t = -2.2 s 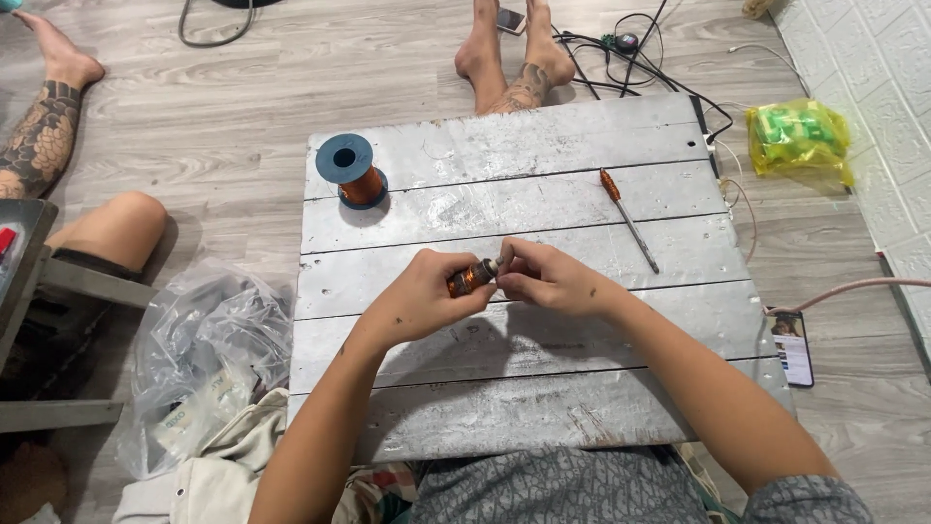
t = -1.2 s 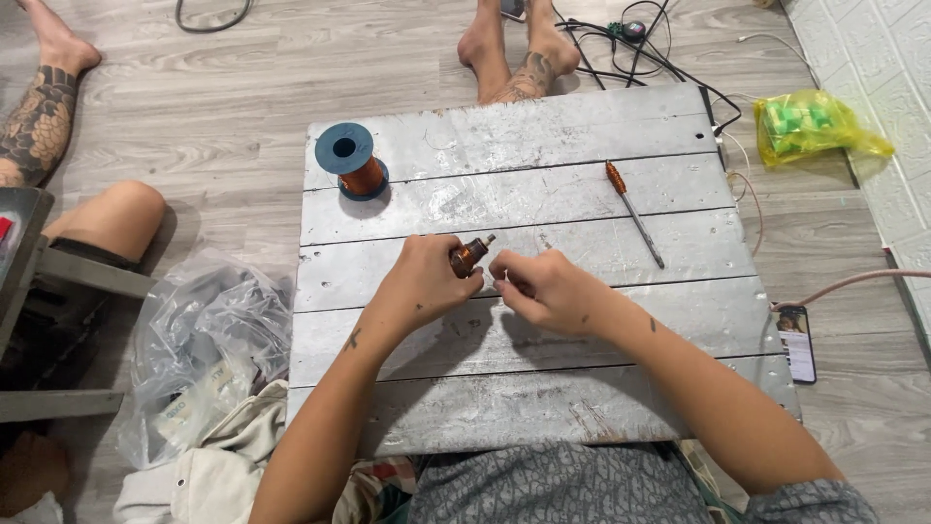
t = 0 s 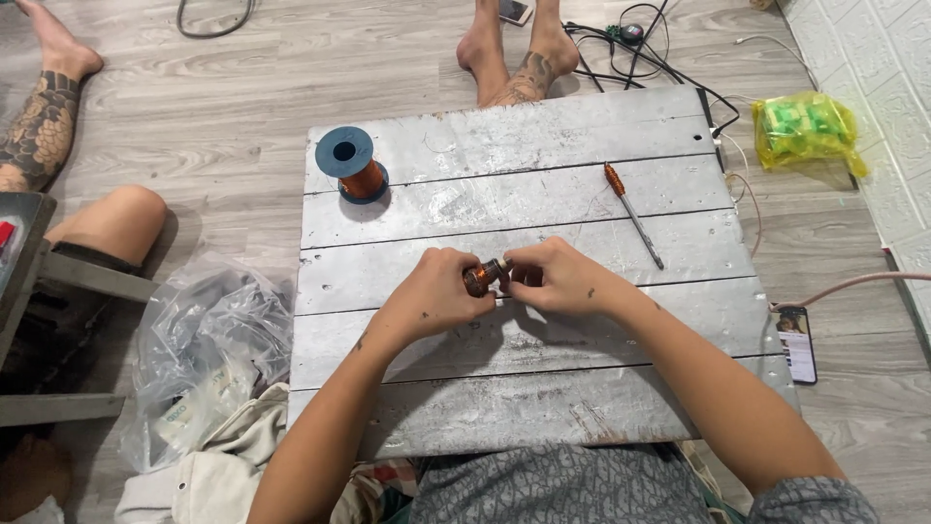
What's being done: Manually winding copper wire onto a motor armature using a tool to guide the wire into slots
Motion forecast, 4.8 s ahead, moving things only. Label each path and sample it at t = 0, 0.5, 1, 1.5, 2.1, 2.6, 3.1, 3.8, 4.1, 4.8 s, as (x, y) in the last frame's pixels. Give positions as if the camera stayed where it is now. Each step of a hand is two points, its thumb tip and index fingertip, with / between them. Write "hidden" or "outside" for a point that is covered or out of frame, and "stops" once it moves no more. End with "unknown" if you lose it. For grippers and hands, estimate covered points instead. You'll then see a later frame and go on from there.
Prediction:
copper-wound motor armature: (477, 278) (499, 308) (462, 269) (495, 316) (460, 269) (486, 305) (475, 282) (434, 258) (408, 244) (311, 220)
thin metal rod tool with copper-wrapped end: (633, 215) (633, 215) (633, 215) (633, 215) (633, 215) (633, 215) (633, 215) (529, 273) (519, 247) (652, 167)
left hand: (496, 295)/(472, 300) (519, 330)/(489, 331) (488, 288)/(463, 297) (519, 343)/(482, 345) (486, 290)/(463, 304) (507, 330)/(478, 336) (496, 297)/(468, 310) (462, 251)/(453, 276) (439, 233)/(430, 255) (320, 188)/(327, 201)
right hand: (513, 287)/(507, 286) (503, 271)/(506, 269) (499, 281)/(493, 278) (499, 273)/(502, 274) (497, 285)/(489, 282) (497, 270)/(496, 270) (490, 294)/(491, 292) (508, 290)/(507, 262) (534, 254)/(531, 247) (646, 172)/(649, 172)

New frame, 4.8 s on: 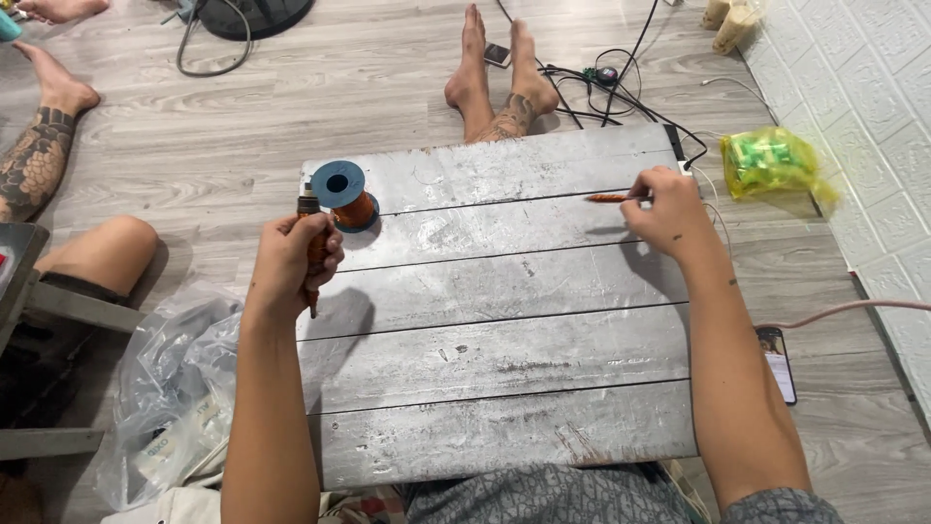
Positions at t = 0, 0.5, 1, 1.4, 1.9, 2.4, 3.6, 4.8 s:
copper-wound motor armature: (313, 245) (315, 254) (393, 268) (439, 288) (468, 323) (471, 321) (455, 295) (460, 299)
thin metal rod tool with copper-wrapped end: (634, 198) (634, 186) (586, 247) (584, 262) stops
left hand: (323, 214)/(328, 227) (330, 222)/(330, 238) (419, 264)/(415, 277) (464, 299)/(455, 313) (480, 345)/(470, 349) (475, 345)/(463, 348) (481, 315)/(456, 320) (486, 315)/(457, 326)
right hand: (629, 202)/(633, 202) (643, 203)/(629, 187) (586, 247)/(595, 235) (494, 291)/(478, 260) (497, 310)/(497, 311) (500, 312)/(500, 311) (494, 317)/(485, 315) (494, 317)/(487, 315)

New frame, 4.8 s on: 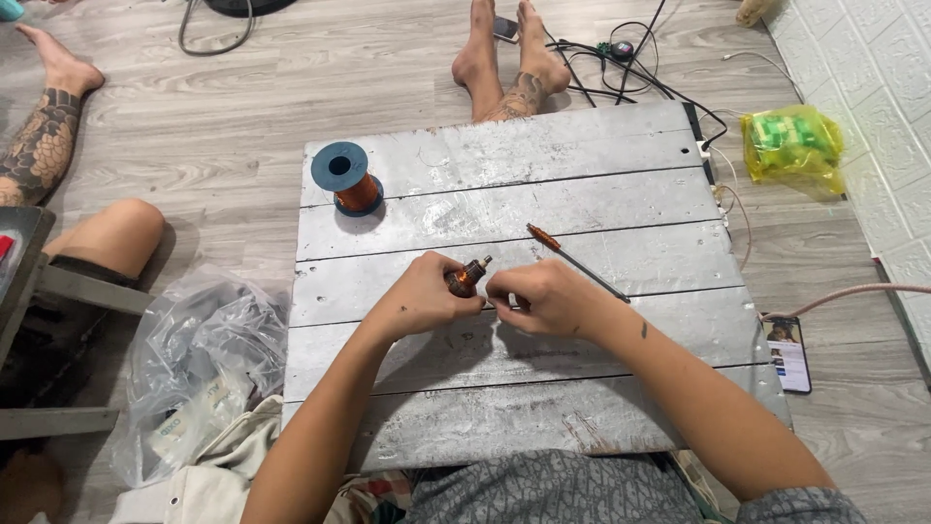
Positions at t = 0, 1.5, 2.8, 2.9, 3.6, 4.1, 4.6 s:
copper-wound motor armature: (461, 282) (468, 278) (454, 276) (454, 275) (419, 254) (352, 229) (309, 223)
thin metal rod tool with copper-wrapped end: (577, 263) (577, 263) (577, 263) (577, 263) (583, 247) (625, 209) (648, 195)
left hand: (488, 299)/(458, 310) (491, 297)/(478, 306) (480, 271)/(466, 299) (470, 270)/(466, 296) (437, 241)/(438, 260) (359, 200)/(369, 212) (307, 191)/(321, 200)
right hand: (497, 301)/(489, 299) (504, 290)/(503, 291) (499, 286)/(492, 286) (500, 283)/(496, 284) (546, 258)/(546, 251) (584, 209)/(583, 203) (622, 189)/(616, 185)

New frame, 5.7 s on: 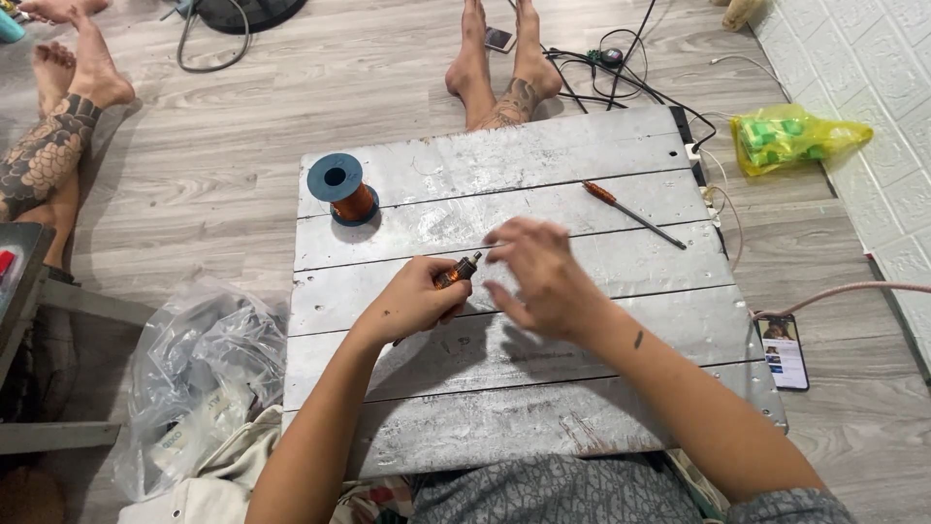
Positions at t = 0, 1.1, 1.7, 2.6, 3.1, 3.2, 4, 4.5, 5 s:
copper-wound motor armature: (449, 278) (486, 315) (469, 297) (464, 296) (473, 279) (475, 268) (474, 263) (489, 275) (474, 259)
left hand: (468, 289)/(461, 307) (502, 328)/(482, 286) (481, 315)/(469, 269) (493, 314)/(490, 283) (491, 290)/(486, 262) (488, 279)/(480, 253) (489, 277)/(478, 251) (491, 291)/(481, 263) (484, 272)/(473, 243)
right hand: (484, 283)/(485, 257) (495, 282)/(493, 282) (485, 302)/(485, 299) (493, 284)/(491, 291) (499, 269)/(497, 270) (501, 255)/(496, 254) (511, 267)/(503, 269) (512, 272)/(514, 271) (509, 268)/(504, 264)

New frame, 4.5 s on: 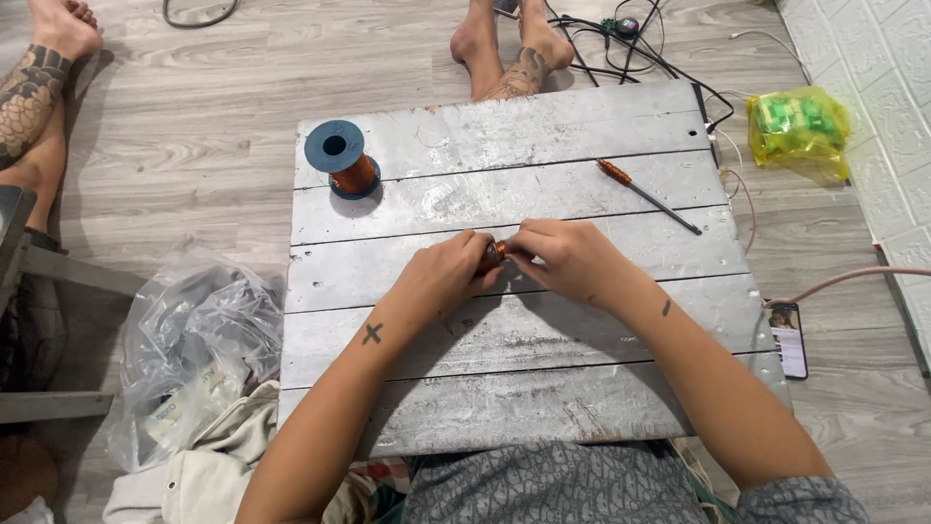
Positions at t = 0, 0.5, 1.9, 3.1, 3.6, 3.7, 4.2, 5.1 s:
copper-wound motor armature: (492, 255) (477, 238) (486, 241) (490, 232) (499, 261) (497, 247) (465, 223) (462, 214)
left hand: (494, 271)/(484, 243) (487, 252)/(476, 222) (500, 233)/(510, 229) (485, 194)/(502, 191) (489, 217)/(515, 219) (478, 207)/(505, 203) (449, 202)/(462, 189) (435, 190)/(459, 177)
right hand: (517, 253)/(519, 251) (514, 249)/(508, 245) (515, 239)/(517, 239) (536, 306)/(545, 309) (585, 265)/(590, 263) (591, 285)/(590, 278) (657, 357)/(635, 345) (606, 380)/(607, 309)

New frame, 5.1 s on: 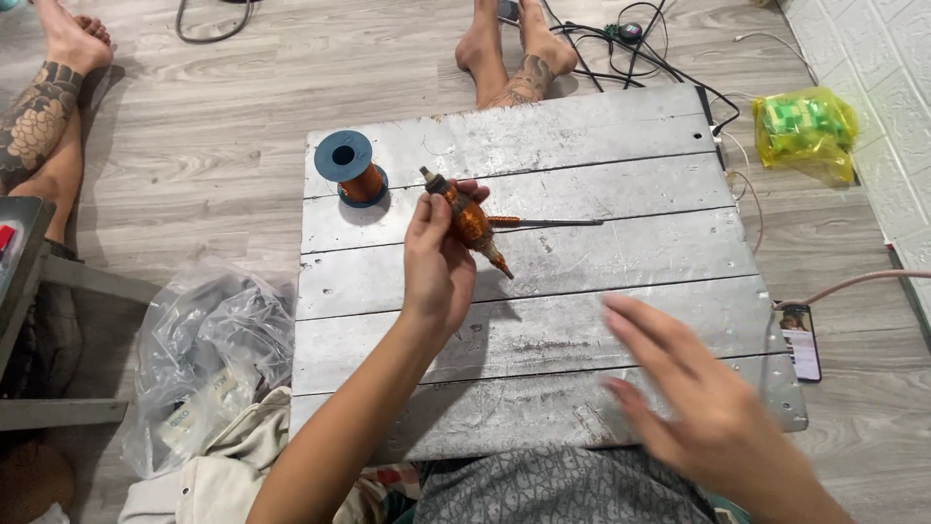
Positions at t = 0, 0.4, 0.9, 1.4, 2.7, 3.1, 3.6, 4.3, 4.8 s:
copper-wound motor armature: (465, 220) (488, 238) (451, 222) (469, 231) (379, 197) (325, 189) (316, 183) (440, 218) (447, 216)
left hand: (439, 196)/(462, 184) (460, 217)/(477, 200) (407, 201)/(427, 182) (441, 210)/(454, 195) (332, 179)/(352, 163) (278, 179)/(298, 162) (267, 176)/(285, 157) (408, 195)/(422, 178) (426, 198)/(440, 182)
right hand: (611, 387)/(611, 315) (523, 275)/(497, 189) (550, 323)/(544, 326) (643, 338)/(659, 268) (880, 430)/(847, 432) unknown

